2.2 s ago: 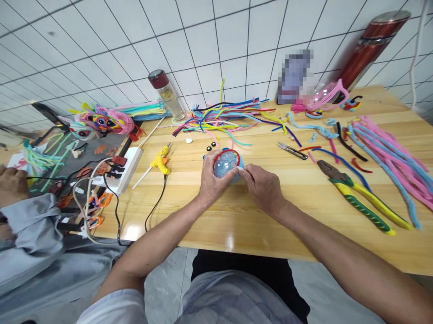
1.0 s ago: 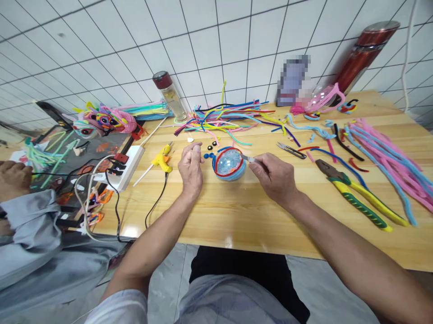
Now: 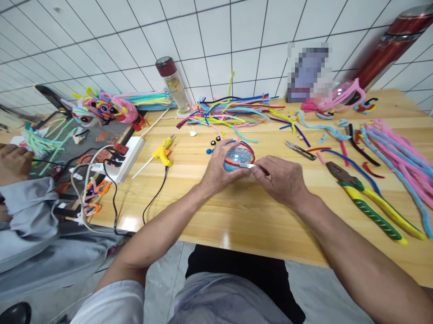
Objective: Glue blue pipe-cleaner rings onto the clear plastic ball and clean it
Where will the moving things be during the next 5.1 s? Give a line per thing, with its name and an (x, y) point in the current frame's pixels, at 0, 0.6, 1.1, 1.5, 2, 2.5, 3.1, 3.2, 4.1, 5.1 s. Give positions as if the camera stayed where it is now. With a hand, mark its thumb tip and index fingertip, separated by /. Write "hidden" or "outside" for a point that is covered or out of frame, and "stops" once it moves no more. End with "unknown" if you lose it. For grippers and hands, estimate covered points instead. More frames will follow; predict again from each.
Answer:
small flat metal tool: (252, 166) (250, 166) (249, 166) (250, 165) (250, 167) (250, 166) (254, 159) (254, 161) (245, 171) (260, 152)
left hand: (250, 173)/(240, 144) (248, 170)/(241, 146) (247, 169)/(241, 147) (248, 170)/(240, 146) (247, 171)/(239, 146) (247, 167)/(239, 146) (248, 171)/(236, 143) (248, 171)/(234, 142) (205, 146)/(209, 160) (239, 160)/(230, 141)
right hand: (252, 167)/(254, 169) (251, 167)/(254, 171) (249, 167)/(253, 172) (251, 167)/(255, 170) (250, 168)/(254, 172) (248, 168)/(254, 171) (255, 163)/(259, 168) (254, 163)/(258, 169) (247, 172)/(251, 175) (264, 155)/(261, 161)

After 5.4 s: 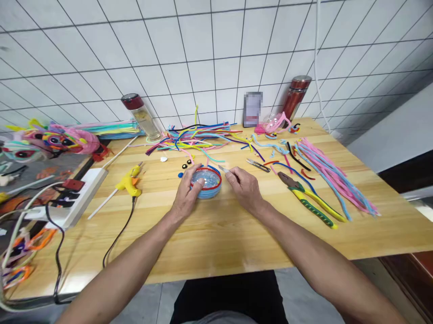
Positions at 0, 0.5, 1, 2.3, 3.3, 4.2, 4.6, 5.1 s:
left hand: (203, 179)/(200, 166) (205, 182)/(201, 166) (208, 184)/(203, 165) (208, 184)/(199, 168) (206, 192)/(199, 174) (203, 187)/(192, 175) (202, 194)/(192, 174) (214, 192)/(201, 170)
right hand: (227, 173)/(229, 180) (221, 179)/(227, 184) (224, 177)/(226, 182) (223, 177)/(223, 184) (236, 178)/(231, 179) (237, 178)/(231, 174) (238, 174)/(231, 173) (233, 176)/(230, 178)

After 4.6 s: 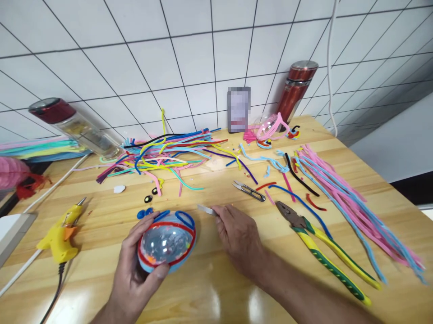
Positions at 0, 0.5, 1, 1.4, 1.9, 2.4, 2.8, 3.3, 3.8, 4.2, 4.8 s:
clear plastic ball with blue and red pipe cleaners: (168, 241) (173, 237) (165, 239) (166, 238) (170, 235) stops
small flat metal tool: (208, 210) (208, 213) (182, 244) (196, 241) (195, 243) (194, 242) (192, 242) (192, 244) stops
left hand: (165, 255)/(149, 224) (180, 257)/(161, 217) (178, 251)/(156, 216) (182, 260)/(161, 213) (182, 257)/(160, 208) (185, 257)/(161, 213) (183, 251)/(162, 212) (182, 251)/(160, 212) (185, 253)/(158, 211) stops
right hand: (219, 215)/(211, 211) (210, 224)/(208, 220) (178, 256)/(186, 244) (197, 250)/(202, 241) (194, 252)/(205, 245) (193, 251)/(201, 242) (189, 252)/(194, 243) (187, 254)/(194, 245) (186, 255)/(192, 245) (187, 254)/(194, 244) (187, 254)/(196, 245)

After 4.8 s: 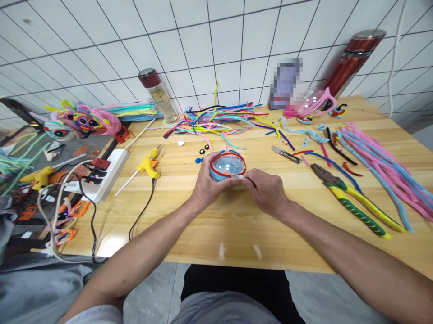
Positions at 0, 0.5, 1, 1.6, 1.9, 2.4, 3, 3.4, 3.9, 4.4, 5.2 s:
small flat metal tool: (242, 177) (243, 177) (242, 177) (242, 177) (242, 177) (240, 177) (240, 178) (240, 177) (241, 177) (243, 173) (238, 186)
left hand: (240, 180)/(219, 153) (239, 178)/(220, 154) (238, 178)/(218, 152) (238, 179)/(221, 153) (238, 178)/(221, 154) (237, 180)/(222, 153) (241, 182)/(225, 155) (237, 179)/(224, 155) (238, 179)/(222, 154) (238, 179)/(221, 155) (230, 182)/(226, 185)
right hand: (241, 178)/(243, 181) (241, 179)/(241, 180) (241, 179)/(242, 181) (240, 179)/(242, 183) (241, 179)/(242, 183) (241, 179)/(243, 183) (242, 178)/(244, 183) (240, 178)/(243, 182) (241, 178)/(241, 182) (243, 175)/(242, 181) (237, 186)/(243, 187)

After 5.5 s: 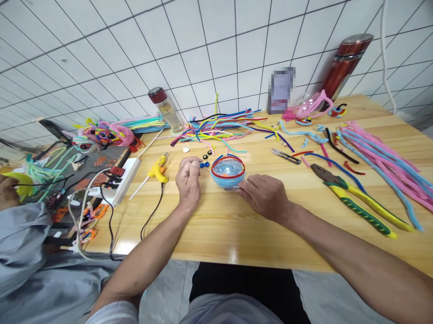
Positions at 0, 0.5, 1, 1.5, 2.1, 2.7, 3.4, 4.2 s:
small flat metal tool: (235, 188) (243, 177) (245, 175) (243, 176) (240, 181) stops
left hand: (195, 161)/(198, 176) (197, 156)/(195, 163) (191, 155)/(194, 152) (237, 183)/(223, 156) (238, 188)/(225, 158) stops
right hand: (236, 190)/(243, 190) (243, 180)/(249, 182) (245, 178)/(247, 180) (244, 178)/(246, 177) (241, 182)/(244, 182) (242, 181)/(246, 183) stops

